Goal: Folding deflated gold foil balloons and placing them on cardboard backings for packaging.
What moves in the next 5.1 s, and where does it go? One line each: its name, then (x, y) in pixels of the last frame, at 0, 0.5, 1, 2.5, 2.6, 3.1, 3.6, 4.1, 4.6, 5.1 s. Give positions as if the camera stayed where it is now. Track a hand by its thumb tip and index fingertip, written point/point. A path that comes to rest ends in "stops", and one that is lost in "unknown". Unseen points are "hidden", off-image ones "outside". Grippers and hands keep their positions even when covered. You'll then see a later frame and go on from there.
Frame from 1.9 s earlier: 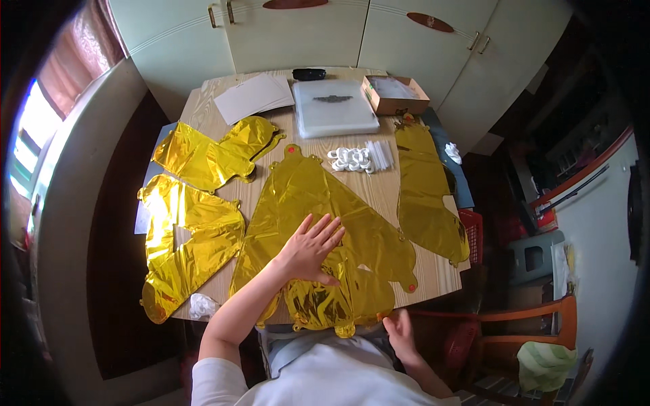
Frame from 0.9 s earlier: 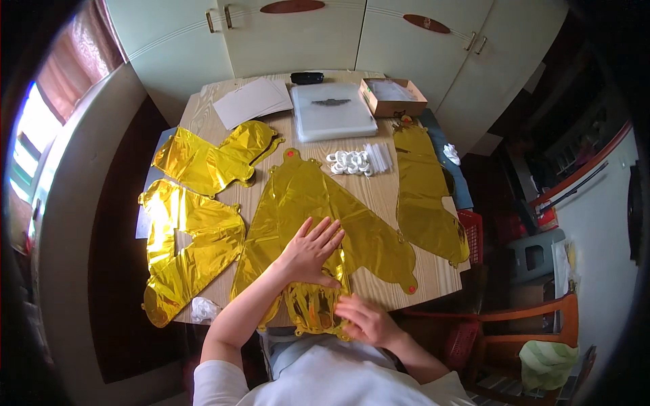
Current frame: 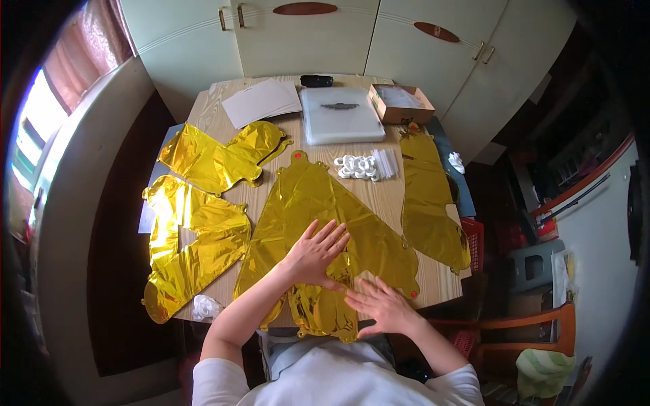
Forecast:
right hand: (358, 330)/(348, 297) (360, 331)/(356, 325) (358, 281)/(354, 255) (308, 286)/(315, 281) (306, 285)/(312, 279) (357, 272)/(349, 261) (356, 276)/(348, 263) stops

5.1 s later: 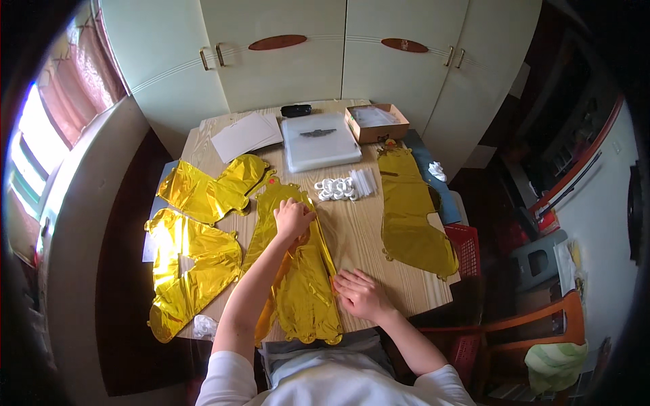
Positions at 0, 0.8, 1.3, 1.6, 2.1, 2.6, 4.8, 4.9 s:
left hand: (314, 215)/(306, 211) (333, 264)/(325, 228) (329, 242)/(316, 204) (338, 288)/(335, 267) (334, 267)/(326, 239) (326, 253)/(313, 203) (279, 294)/(277, 266) (279, 294)/(278, 266)
right hand: (343, 292)/(337, 284) (343, 293)/(338, 285) (343, 293)/(337, 284) (342, 294)/(337, 285) (343, 294)/(337, 285) (344, 296)/(338, 288) (317, 260)/(324, 231) (317, 260)/(324, 232)

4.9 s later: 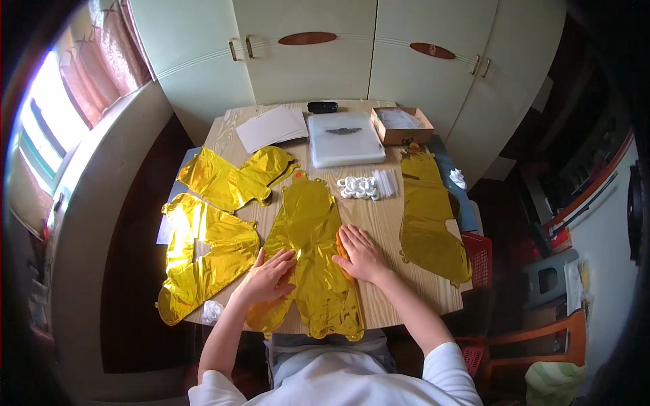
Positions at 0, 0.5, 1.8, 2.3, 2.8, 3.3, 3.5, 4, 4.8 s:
left hand: (292, 287)/(293, 259) (293, 244)/(283, 228) (298, 189)/(292, 183) (303, 192)/(295, 187) (281, 267)/(281, 251) (293, 282)/(295, 268) (294, 283)/(296, 268) (295, 282)/(296, 260) (310, 270)/(304, 245)

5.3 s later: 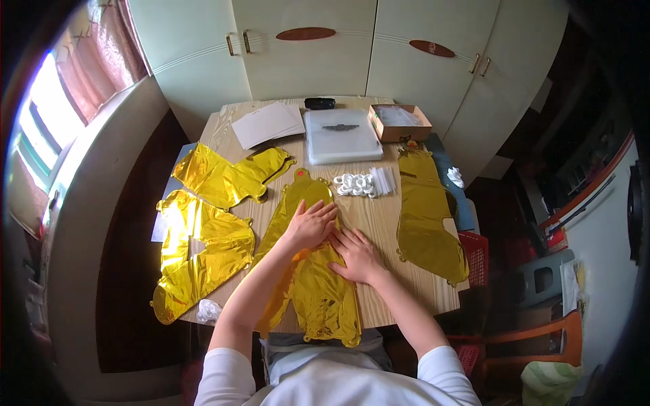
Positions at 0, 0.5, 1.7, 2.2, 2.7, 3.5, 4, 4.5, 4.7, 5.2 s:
left hand: (334, 225)/(335, 207) (339, 233)/(334, 197) (263, 328)/(267, 334) (321, 327)/(316, 325) (316, 287)/(313, 259) (312, 270)/(305, 233) (308, 275)/(305, 235) (302, 261)/(296, 225) (304, 258)/(298, 222) (303, 271)/(299, 222)
right hand: (329, 264)/(332, 235) (338, 286)/(342, 252) (320, 284)/(316, 251) (323, 283)/(317, 246) (333, 281)/(319, 278) (333, 284)/(327, 279) (332, 283)/(328, 281) (334, 288)/(327, 280) (337, 289)/(327, 280) (343, 289)/(332, 282)

